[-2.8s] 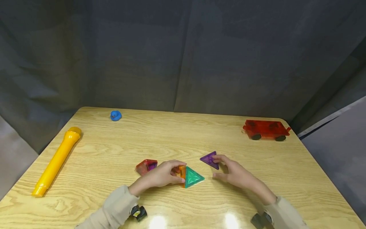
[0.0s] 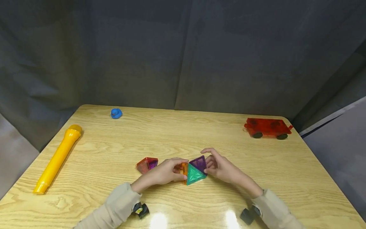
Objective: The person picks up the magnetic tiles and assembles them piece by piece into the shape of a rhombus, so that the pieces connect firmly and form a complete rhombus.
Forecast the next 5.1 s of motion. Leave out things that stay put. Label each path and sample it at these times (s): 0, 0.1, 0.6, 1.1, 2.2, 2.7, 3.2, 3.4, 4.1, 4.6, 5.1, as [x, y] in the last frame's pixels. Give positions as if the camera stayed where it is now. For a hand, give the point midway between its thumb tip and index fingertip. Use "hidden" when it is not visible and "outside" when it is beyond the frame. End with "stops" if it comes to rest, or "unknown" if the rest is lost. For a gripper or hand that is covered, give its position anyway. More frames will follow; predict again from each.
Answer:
purple triangular magnetic tile: [199, 163] [199, 163] [198, 166] [198, 168] [202, 171] [201, 173] [201, 172] [201, 172] [198, 171] [195, 170] [193, 170]
joined green and orange triangular magnetic tiles: [192, 174] [192, 174] [191, 173] [191, 173] [193, 171] [196, 168] [195, 168] [195, 168] [192, 166] [189, 166] [188, 165]
red and purple magnetic tile pyramid: [148, 165] [148, 165] [148, 165] [148, 165] [148, 165] [148, 165] [148, 167] [150, 166] [170, 167] [178, 166] [178, 167]
left hand: [194, 167] [194, 167] [196, 166] [196, 166] [189, 156] [164, 146] [156, 160] [159, 162] [179, 162] [187, 162] [188, 162]
right hand: [207, 161] [207, 162] [203, 166] [202, 168] [203, 169] [210, 169] [206, 167] [205, 167] [202, 166] [199, 165] [198, 165]

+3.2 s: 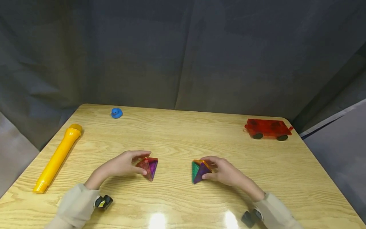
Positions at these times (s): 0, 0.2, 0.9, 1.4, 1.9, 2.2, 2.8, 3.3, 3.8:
purple triangular magnetic tile: [201, 172] [201, 172] [198, 171] [195, 170] [194, 171] [193, 170] [189, 169] [189, 170] [188, 164]
joined green and orange triangular magnetic tiles: [196, 168] [195, 168] [193, 167] [189, 166] [188, 166] [188, 165] [190, 160] [190, 161] [190, 155]
red and purple magnetic tile pyramid: [149, 167] [150, 166] [170, 167] [178, 166] [179, 167] [179, 167] [177, 166] [177, 167] [178, 161]
left hand: [156, 160] [160, 162] [180, 162] [187, 162] [188, 162] [188, 162] [188, 162] [188, 162] [189, 157]
right hand: [206, 167] [205, 168] [202, 166] [199, 166] [198, 165] [197, 165] [192, 163] [192, 163] [192, 158]

